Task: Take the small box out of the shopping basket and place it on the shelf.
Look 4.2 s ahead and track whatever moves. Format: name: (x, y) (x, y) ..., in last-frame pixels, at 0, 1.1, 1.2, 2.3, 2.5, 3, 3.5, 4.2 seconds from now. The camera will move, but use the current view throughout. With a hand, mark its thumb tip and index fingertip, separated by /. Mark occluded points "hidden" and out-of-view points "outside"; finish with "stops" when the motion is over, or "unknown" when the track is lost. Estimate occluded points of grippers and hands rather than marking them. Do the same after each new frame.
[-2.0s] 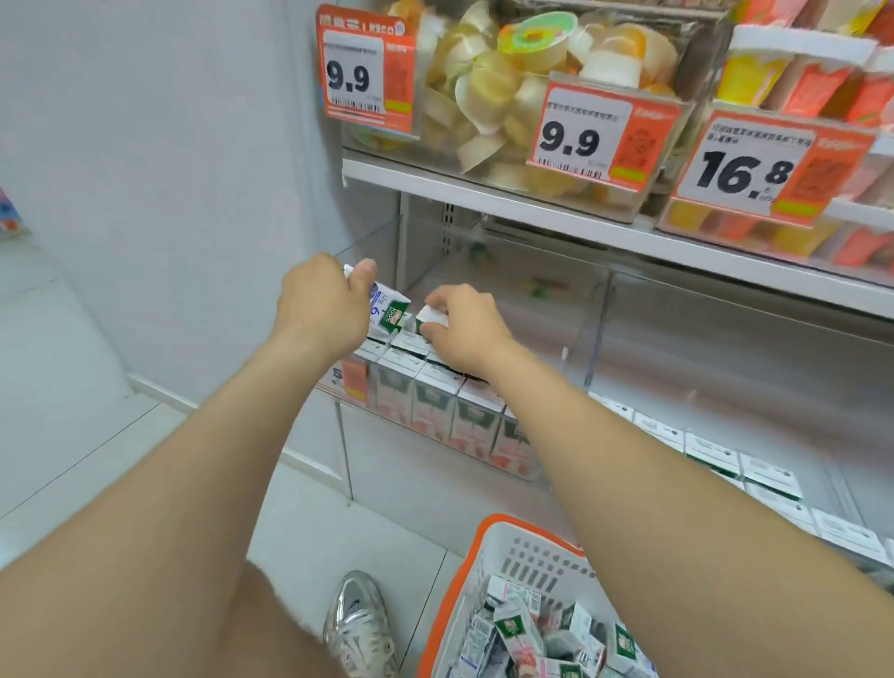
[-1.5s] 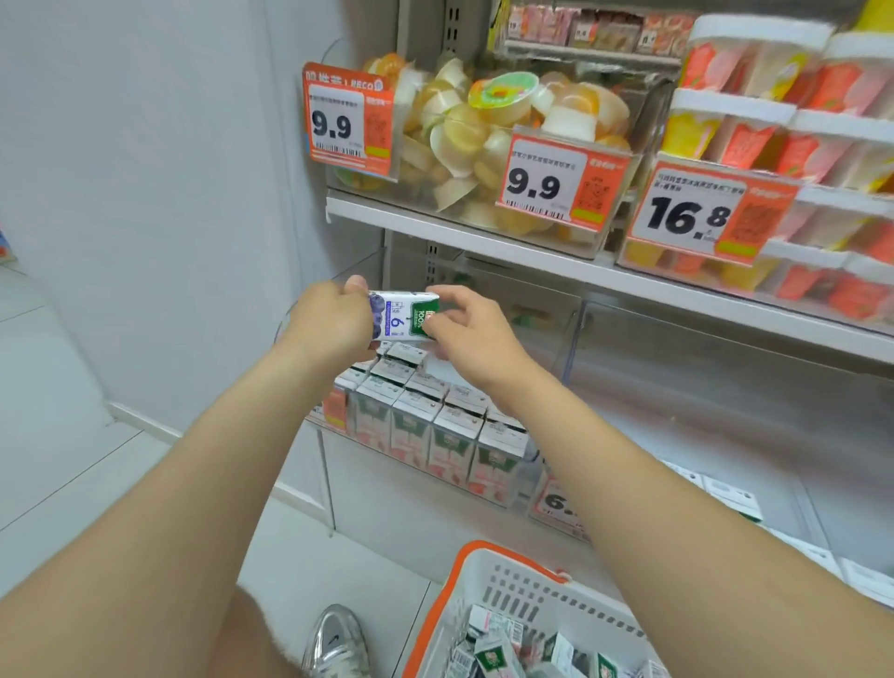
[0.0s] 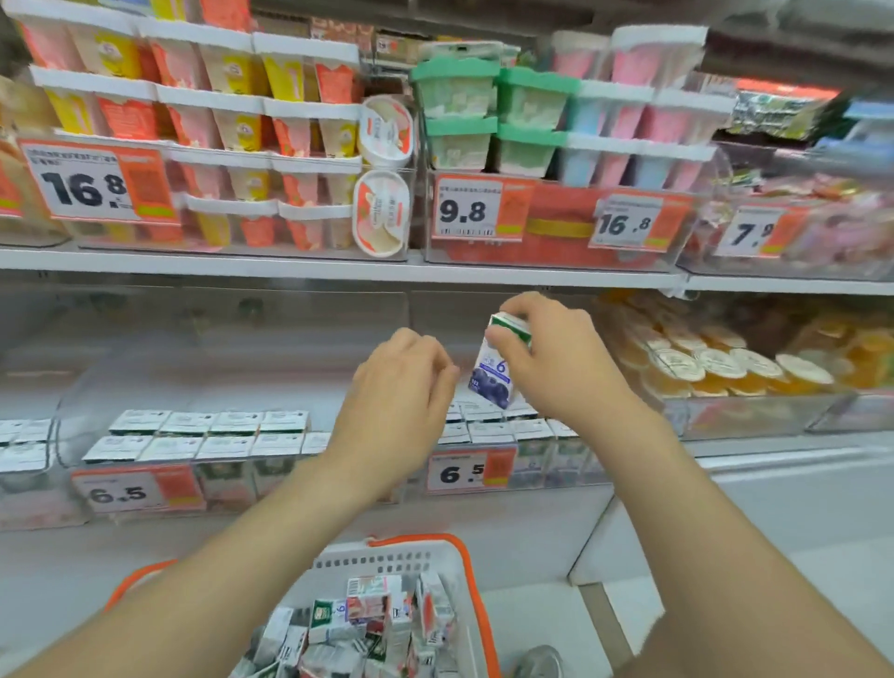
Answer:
purple grape juice carton: (499, 361) (430, 392) (430, 391) (455, 390) stops
pink peach juice carton: hidden hidden hidden hidden hidden outside outside (154, 529)
pink peach juice carton: hidden hidden hidden outside outside outside outside (196, 520)
left hand: (441, 369)/(446, 376) (424, 396)/(415, 357) (427, 398)/(416, 356) outside outside outside outside (117, 530)/(148, 519)
right hand: (494, 324)/(500, 315) (450, 398)/(438, 387) (447, 396)/(446, 389) outside outside outside outside (160, 583)/(199, 520)

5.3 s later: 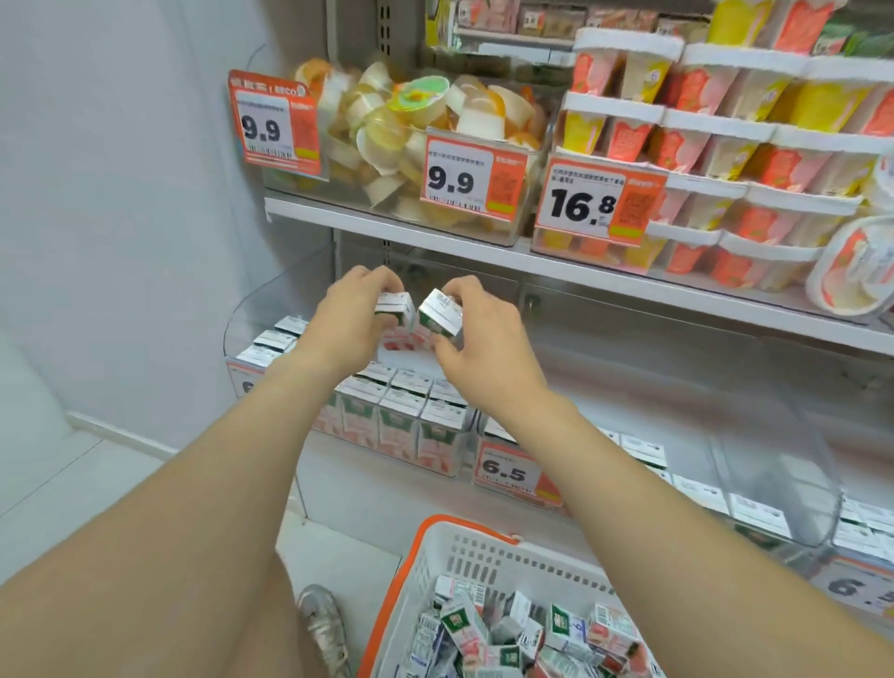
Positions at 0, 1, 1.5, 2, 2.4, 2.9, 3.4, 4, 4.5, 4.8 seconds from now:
pink peach juice carton: (397, 316) (380, 350) stops
pink peach juice carton: (440, 316) (383, 352) (403, 359) (422, 366) stops
pink peach juice carton: hidden hidden hidden hidden outside (506, 677) outside (533, 638) (519, 540) (457, 419)
pink peach juice carton: hidden hidden hidden hidden hidden (604, 630) (577, 634) (580, 646) (592, 557) (540, 464)
left hand: (386, 319)/(399, 296) (376, 399)/(342, 329) (384, 404)/(349, 323) (491, 588)/(496, 565) (459, 650)/(468, 654) outside/(493, 644) outside/(505, 635) (542, 619)/(523, 612) (548, 485)/(512, 493) (462, 354)/(434, 401)
right hand: (442, 337)/(441, 297) (373, 326)/(375, 349) (386, 315)/(380, 313) (538, 596)/(530, 591) (613, 673)/(600, 655) (635, 670)/(615, 615) (590, 643)/(593, 619) (569, 633)/(583, 599) (580, 537)/(589, 503) (527, 453)/(551, 397)

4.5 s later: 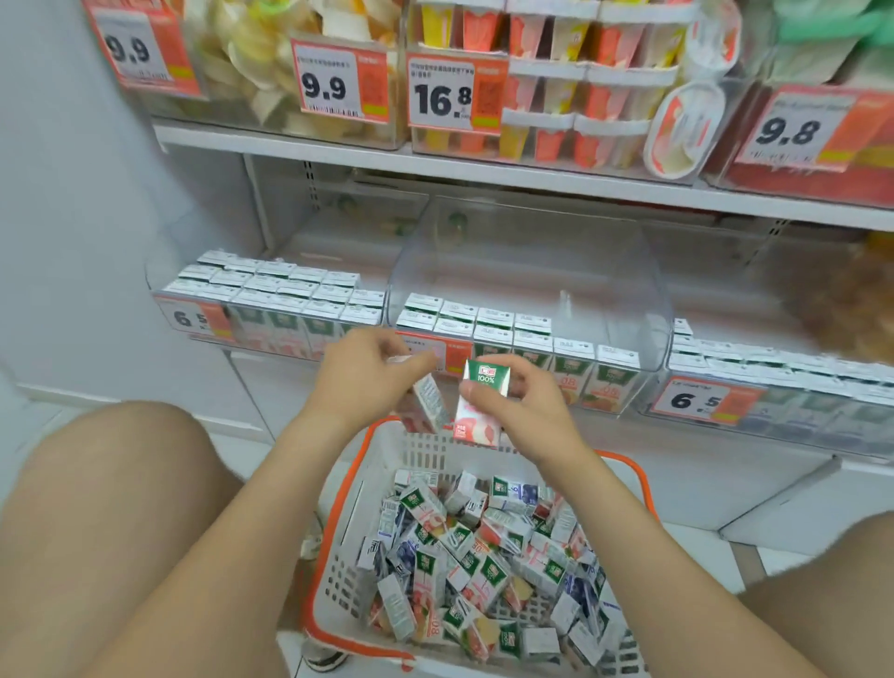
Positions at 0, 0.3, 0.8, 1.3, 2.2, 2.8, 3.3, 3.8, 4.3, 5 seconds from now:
pink peach juice carton: (419, 396) (350, 301) (308, 240) (303, 247) (245, 232) (234, 249) stops
pink peach juice carton: (482, 403) (421, 327) (366, 240) (363, 282) hidden hidden (372, 283) stops
pink peach juice carton: hidden hidden hidden hidden hidden hidden (378, 587) hidden hidden (456, 553)
orange juice carton: (472, 628) (472, 628) (472, 628) (472, 628) (472, 628) (472, 628) (472, 628) (472, 628) (450, 620) (503, 553)
left hand: (437, 349)/(413, 362) (344, 243)/(330, 289) (307, 215)/(310, 222) (318, 229)/(297, 251) (254, 290)/(229, 262) (253, 285)/(228, 276) (384, 445)/(382, 439) (389, 573)/(402, 569) (384, 604)/(398, 580) (453, 547)/(439, 547)
right hand: (466, 384)/(476, 362) (403, 315)/(421, 270) (375, 249)/(369, 233) (372, 267)/(365, 264) (238, 233)/(252, 235) (259, 227)/(247, 225) (417, 433)/(410, 450) (489, 586)/(499, 598) (469, 632)/(461, 592) (496, 532)/(499, 545)

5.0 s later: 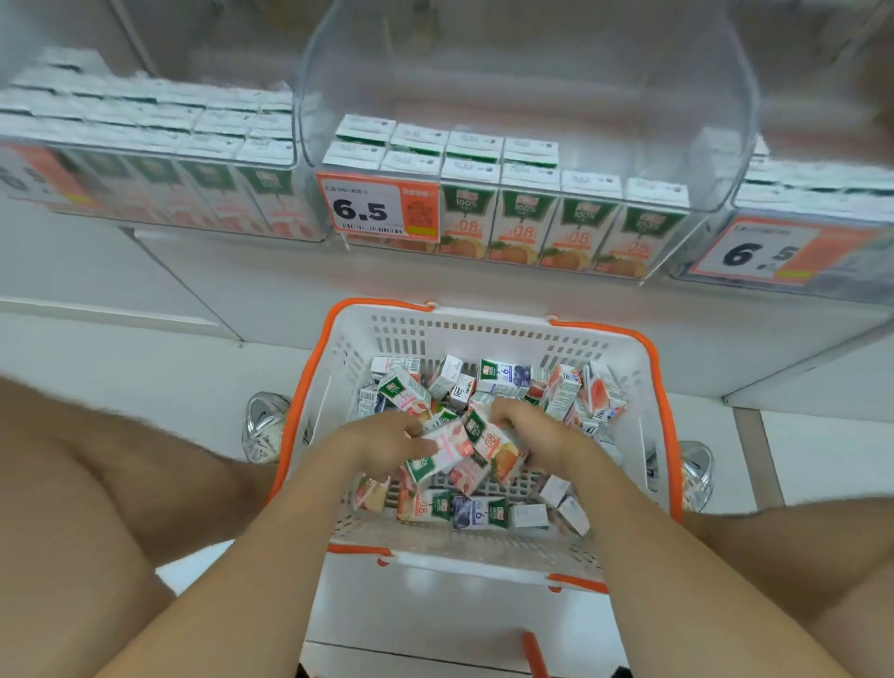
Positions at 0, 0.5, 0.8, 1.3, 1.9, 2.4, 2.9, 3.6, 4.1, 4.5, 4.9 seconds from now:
pink peach juice carton: (439, 450) (404, 333) (421, 242) (503, 184) (492, 201) (430, 82) outside (99, 63) (116, 68) stops
orange juice carton: (493, 443) (480, 363) (543, 246) (609, 131) (585, 159) stops
left hand: (436, 442)/(422, 440) (413, 344)/(408, 318) (440, 235)/(451, 189) (502, 164)/(518, 138) (496, 167)/(522, 138) outside/(308, 34) (115, 131)/(80, 103) (124, 136)/(98, 121) (216, 215)/(208, 200) (338, 408)/(341, 409) (335, 452)/(361, 431)
right hand: (484, 424)/(489, 435) (481, 386)/(475, 358) (508, 236)/(486, 222) (603, 154)/(575, 106) (606, 107)/(567, 93) (424, 109)/(430, 14) (95, 15)/outside (107, 57)/(122, 70) (249, 218)/(278, 240) (430, 442)/(449, 452) (437, 425)/(435, 436)

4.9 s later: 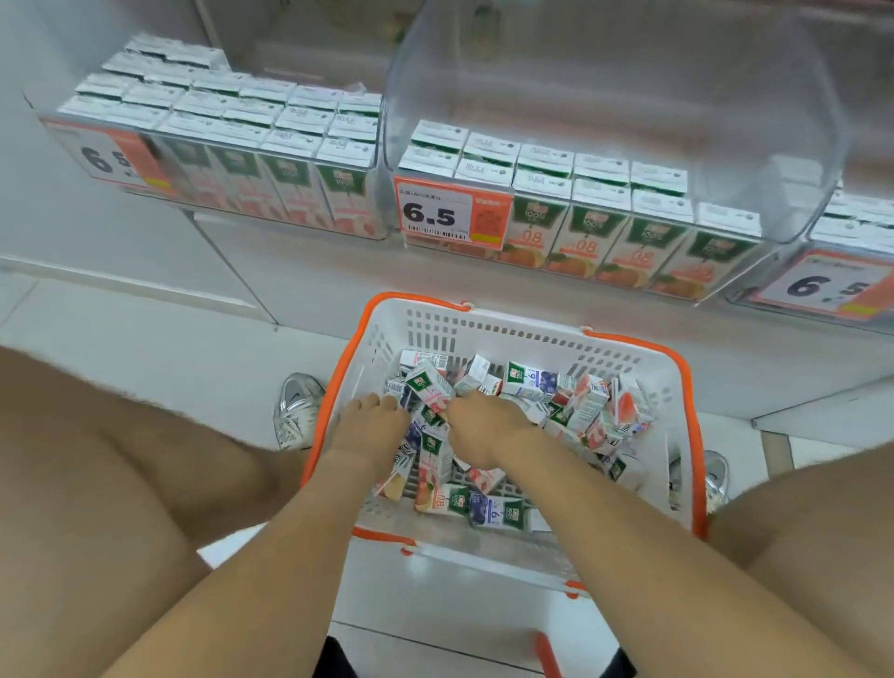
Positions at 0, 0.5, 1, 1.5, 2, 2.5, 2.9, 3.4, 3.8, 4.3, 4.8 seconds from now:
purple grape juice carton: hidden (396, 449) (411, 439) (392, 401) (227, 175) (194, 177) (214, 181) (320, 60) (575, 52) outside (891, 164)
pink peach juice carton: (433, 460) (434, 459) (458, 430) (463, 374) (293, 110) (244, 38) (232, 59) (239, 60) stops
left hand: (370, 442)/(395, 424) (370, 450)/(393, 419) (420, 411)/(403, 421) (409, 360)/(379, 372) (190, 115)/(228, 111) (174, 103)/(202, 132) (199, 100)/(207, 132) (248, 16)/(286, 38) (542, 37)/(549, 56) (885, 40)/(859, 106) (868, 238)/(877, 173)
right hand: (473, 425)/(471, 436) (460, 467)/(433, 435) (461, 412)/(467, 421) (468, 360)/(467, 343) (316, 138)/(290, 26) (249, 40)/outside (255, 54)/(257, 59) (351, 94)/(328, 20) (602, 31)/(603, 8) outside outside/(881, 129)

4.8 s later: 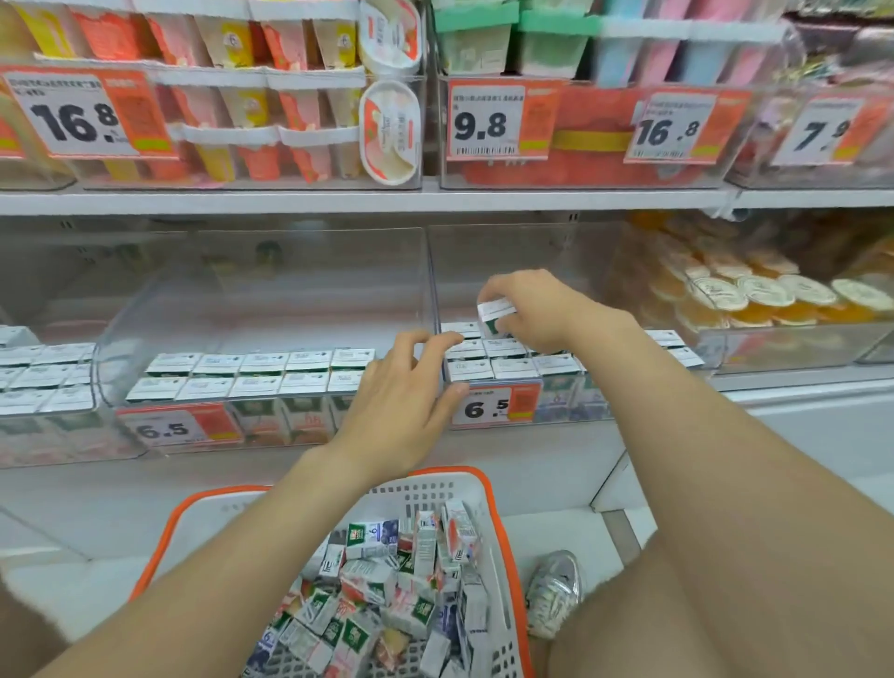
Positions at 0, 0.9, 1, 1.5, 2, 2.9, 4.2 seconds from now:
pink peach juice carton: (353, 643) (353, 643) (353, 643) hidden hidden (282, 564) (35, 334)
purple grape juice carton: hidden hidden hidden hidden (372, 641) (341, 562) (109, 294)
left hand: (462, 378)/(459, 336) (340, 578)/(339, 595) (325, 623)/(330, 639) outside/(367, 613) (315, 672)/(353, 614) (289, 530)/(301, 512) outside/(35, 310)
right hand: (505, 318)/(484, 300) (379, 579)/(389, 596) (381, 619)/(387, 627) (400, 670)/(377, 668) outside/(397, 675) (318, 512)/(339, 534) (135, 299)/(99, 254)

